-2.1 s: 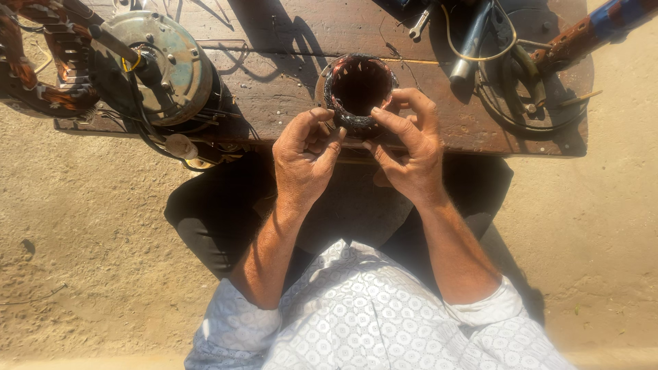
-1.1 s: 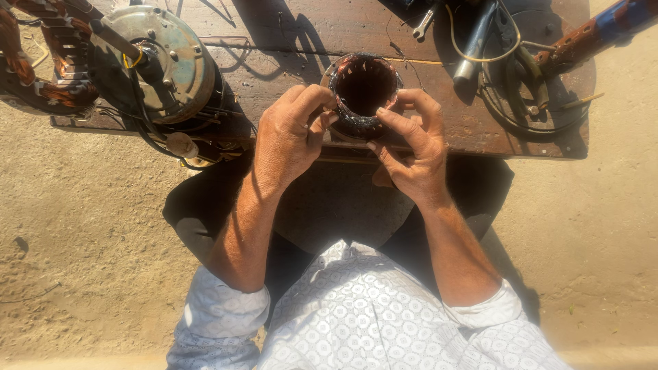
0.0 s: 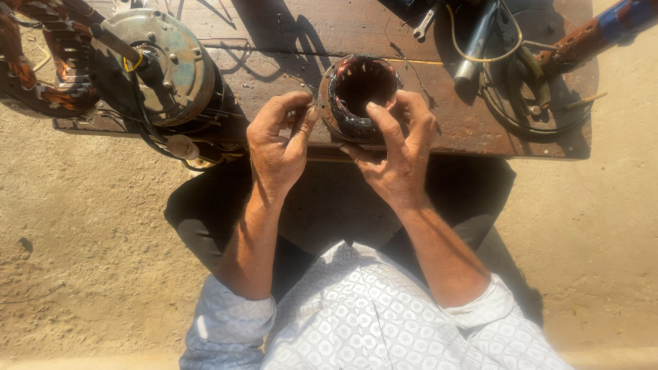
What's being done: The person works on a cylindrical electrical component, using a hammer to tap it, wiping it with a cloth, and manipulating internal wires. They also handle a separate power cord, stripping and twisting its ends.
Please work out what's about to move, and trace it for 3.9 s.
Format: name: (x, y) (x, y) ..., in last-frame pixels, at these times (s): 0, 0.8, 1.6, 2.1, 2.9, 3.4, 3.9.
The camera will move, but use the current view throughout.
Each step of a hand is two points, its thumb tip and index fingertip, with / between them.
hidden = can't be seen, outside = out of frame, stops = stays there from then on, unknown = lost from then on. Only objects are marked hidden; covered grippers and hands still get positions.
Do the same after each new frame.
left hand: (317, 115)/(306, 94) (312, 163)/(305, 160) (318, 108)/(312, 101) (267, 88)/(272, 85) (310, 104)/(284, 77) (325, 155)/(292, 138) (265, 192)/(231, 172)
right hand: (336, 150)/(366, 107) (341, 150)/(363, 110) (343, 150)/(364, 113) (343, 153)/(363, 114) (347, 150)/(365, 113) (363, 148)/(371, 110) (461, 42)/(472, 35)

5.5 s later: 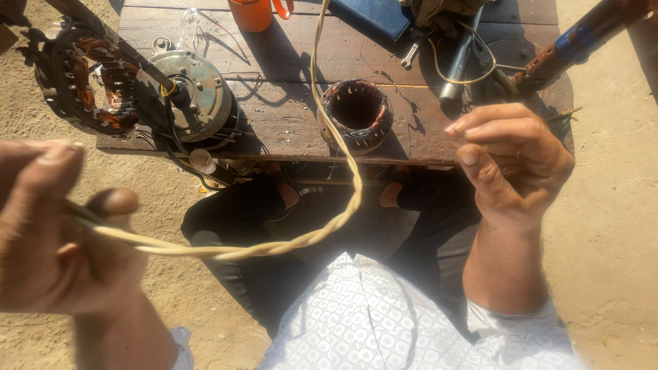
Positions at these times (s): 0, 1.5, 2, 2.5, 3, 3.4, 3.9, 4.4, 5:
cream twisted power cord: (339, 221) (378, 224) (385, 220) (424, 196) (444, 177) (449, 172) (452, 171) (448, 181) (449, 189)
left hand: (146, 200)/(102, 168) (342, 252)/(337, 240) (344, 254)/(338, 239) (377, 271)/(377, 248) (340, 187)/(341, 170) (338, 135)/(346, 124) (277, 99)/(262, 84) (342, 189)/(354, 183) (348, 210)/(354, 218)
right hand: (469, 154)/(475, 138) (361, 166)/(368, 129) (390, 137)/(376, 103) (360, 236)/(350, 209) (409, 207)/(401, 182) (423, 214)/(415, 196) (422, 221)/(416, 207) (397, 233)/(387, 228) (394, 219)/(386, 225)

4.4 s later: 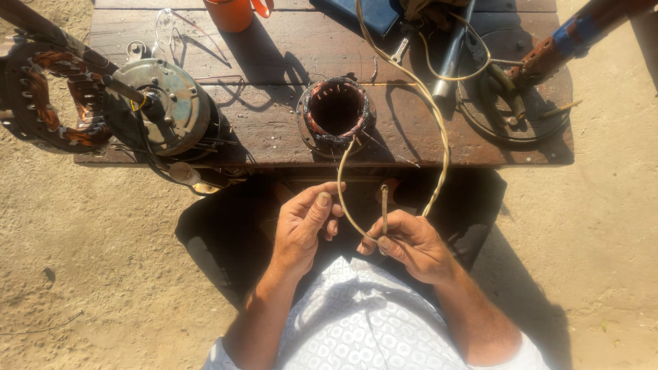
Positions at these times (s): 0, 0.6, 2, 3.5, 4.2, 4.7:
left hand: (325, 199)/(340, 190) (334, 218)/(341, 226) (330, 223)/(337, 230) (325, 218)/(332, 226) (327, 220)/(334, 226) (329, 223)/(336, 228)
right hand: (385, 243)/(374, 237) (382, 227)/(374, 232) (383, 223)/(376, 223) (393, 224)/(386, 223) stops

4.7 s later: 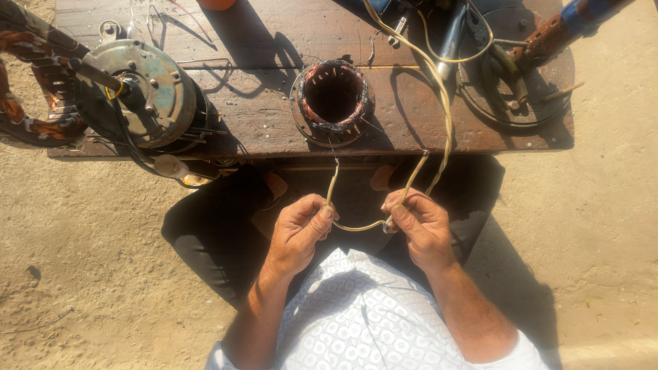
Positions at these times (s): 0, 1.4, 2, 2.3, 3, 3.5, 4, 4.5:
left hand: (329, 213)/(336, 218) (328, 213)/(335, 219) (326, 213)/(332, 219) (325, 212)/(332, 220) (325, 214)/(331, 220) (324, 212)/(331, 220) (322, 212)/(329, 219) (315, 220)/(323, 222)

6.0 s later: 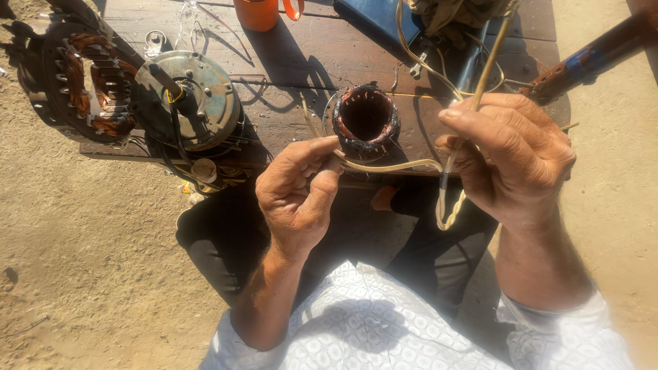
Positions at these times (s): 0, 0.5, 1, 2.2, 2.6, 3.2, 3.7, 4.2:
cream twisted power cord: (448, 220) (480, 211) (477, 202) (473, 200) (470, 202) (470, 203) (466, 204) (462, 204)
left hand: (336, 164)/(329, 142) (349, 144)/(346, 134) (348, 129)/(340, 120) (349, 125)/(344, 119) (347, 125)/(342, 117) (346, 125)/(342, 118) (342, 124)/(340, 118) (338, 124)/(335, 116)
right hand: (440, 133)/(449, 121) (440, 65)/(430, 65) (441, 51)/(426, 55) (436, 63)/(430, 55) (430, 62)/(427, 56) stops

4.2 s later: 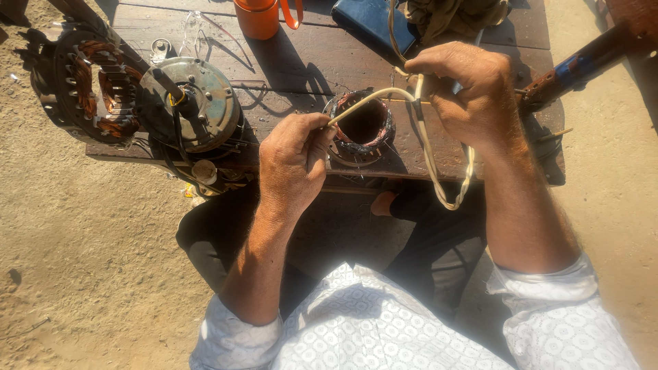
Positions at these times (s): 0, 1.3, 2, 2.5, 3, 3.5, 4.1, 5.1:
cream twisted power cord: (451, 206) (427, 200) (421, 201) (417, 202) (414, 204) (401, 198) (401, 195) (407, 192)
left hand: (333, 129)/(329, 122) (311, 120)/(310, 111) (305, 124)/(303, 115) (299, 125)/(296, 116) (290, 118)/(286, 110) (307, 71)/(308, 63) stops
right hand: (421, 75)/(413, 67) (413, 71)/(406, 69) (400, 78)/(401, 74) (391, 83)/(397, 77) (394, 81)/(398, 78) (412, 71)/(407, 63) (413, 69)/(410, 61) (407, 60)/(404, 51)

